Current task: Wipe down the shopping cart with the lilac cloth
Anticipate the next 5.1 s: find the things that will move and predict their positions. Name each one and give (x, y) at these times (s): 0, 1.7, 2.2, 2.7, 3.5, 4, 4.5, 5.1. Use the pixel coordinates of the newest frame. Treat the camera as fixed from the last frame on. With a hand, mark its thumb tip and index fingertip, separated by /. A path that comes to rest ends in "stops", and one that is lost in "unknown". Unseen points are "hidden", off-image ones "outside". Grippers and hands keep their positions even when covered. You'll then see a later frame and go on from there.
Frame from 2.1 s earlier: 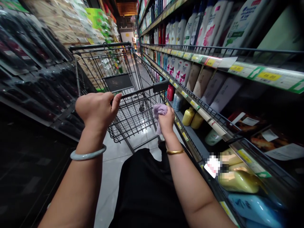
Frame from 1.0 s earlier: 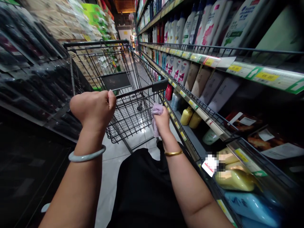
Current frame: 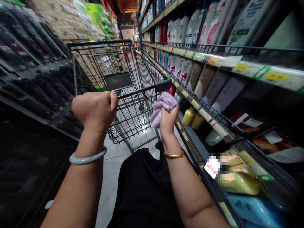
lilac cloth: (163, 106) (146, 106) (146, 102) (153, 104) (143, 105) (145, 108) (148, 102) (148, 113)
black wire shopping cart: (124, 90) (111, 93) (108, 91) (108, 91) (102, 91) (102, 92) (99, 95) (100, 95)
left hand: (112, 93)/(110, 107) (83, 99)/(76, 112) (71, 103)/(60, 117) (130, 84)/(127, 94) (116, 89)/(111, 102) (117, 94)/(113, 108) (115, 103)/(108, 118) (114, 100)/(110, 115)
right hand: (163, 107)/(167, 99) (148, 107)/(148, 100) (148, 105)/(150, 97) (153, 105)/(156, 98) (143, 107)/(144, 99) (144, 106)/(145, 101) (146, 106)/(146, 101) (147, 111)/(148, 106)

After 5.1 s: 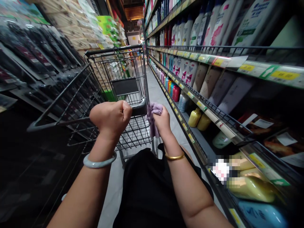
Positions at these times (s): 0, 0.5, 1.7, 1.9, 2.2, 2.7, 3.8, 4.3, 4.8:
lilac cloth: (153, 113) (156, 108) (163, 108) (164, 102) (169, 103) (159, 105) (168, 104) (167, 106) (170, 106)
black wire shopping cart: (112, 97) (112, 97) (117, 95) (121, 94) (126, 93) (130, 92) (137, 91) stops
left hand: (123, 102)/(120, 115) (124, 100)/(124, 112) (143, 88)/(141, 97) (152, 86)/(147, 94) (140, 88)/(132, 101) (153, 85)/(144, 98) (157, 86)/(145, 98) (154, 87)/(145, 98) (149, 90)/(144, 100)
right hand: (153, 112)/(154, 107) (152, 110)/(154, 104) (163, 108)/(167, 102) (163, 106)/(167, 99) (166, 107)/(170, 100) (159, 109)/(162, 103) (167, 107)/(170, 101) (168, 107)/(171, 101) (169, 107)/(173, 100)

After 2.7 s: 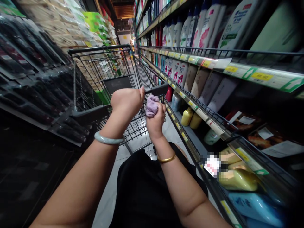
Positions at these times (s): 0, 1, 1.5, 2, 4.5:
lilac cloth: (152, 106) (161, 105) (160, 107) (163, 107) (168, 108)
black wire shopping cart: (121, 94) (128, 92) stops
left hand: (145, 86)/(136, 99) (149, 87)/(137, 100) (145, 88)/(137, 99) (141, 91)/(136, 101) (138, 91)/(133, 101)
right hand: (152, 110)/(155, 103) (159, 107)/(163, 102) (160, 107)/(163, 101) (162, 107)/(165, 101) (168, 109)/(171, 103)

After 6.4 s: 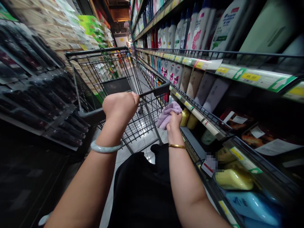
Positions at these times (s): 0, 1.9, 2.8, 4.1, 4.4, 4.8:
lilac cloth: (169, 113) (153, 107) (138, 110) hidden (155, 110) (146, 112)
right hand: (169, 111)/(174, 108) (150, 109)/(154, 103) (137, 112)/(141, 105) unknown

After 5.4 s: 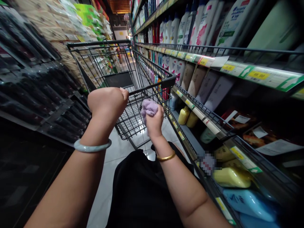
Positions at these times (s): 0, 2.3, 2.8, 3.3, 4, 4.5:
lilac cloth: (149, 109) (140, 117) (142, 120) (142, 126) (144, 118) (151, 101)
black wire shopping cart: (126, 88) (125, 88) (122, 88) (117, 89) stops
left hand: (120, 89)/(115, 99) (109, 90)/(105, 100) (102, 90)/(97, 99) (94, 91)/(90, 99) (93, 92)/(88, 100) (95, 95)/(92, 103)
right hand: (147, 113)/(149, 108) (143, 120)/(142, 115) (141, 122)/(143, 118) (143, 124)/(147, 120) (143, 117)/(149, 112) (141, 109)/(149, 99)

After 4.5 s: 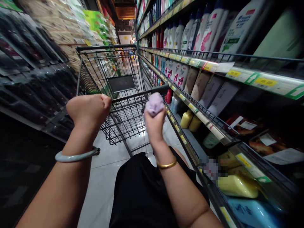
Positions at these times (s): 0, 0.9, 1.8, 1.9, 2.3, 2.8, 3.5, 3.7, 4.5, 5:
lilac cloth: (155, 104) (156, 100) (141, 103) (152, 96) (139, 102) (141, 108) (137, 112) (122, 120) (120, 124) (120, 123)
black wire shopping cart: (123, 93) (123, 94) (124, 95) (124, 95) (125, 95) (124, 95) (123, 95) (122, 95) (118, 94) (116, 94)
left hand: (101, 98)/(97, 105) (101, 101)/(100, 110) (105, 101)/(105, 111) (105, 102)/(105, 112) (106, 102)/(106, 112) (106, 102)/(106, 112) (102, 101)/(100, 110) (101, 101)/(101, 110) (93, 100)/(95, 110) (83, 101)/(83, 114)
right hand: (145, 112)/(154, 102) (153, 106)/(156, 95) (147, 108)/(138, 97) (157, 105)/(150, 92) (142, 107)/(130, 103) (144, 110)/(136, 105) (139, 115)/(134, 112) (125, 124)/(116, 121) stops

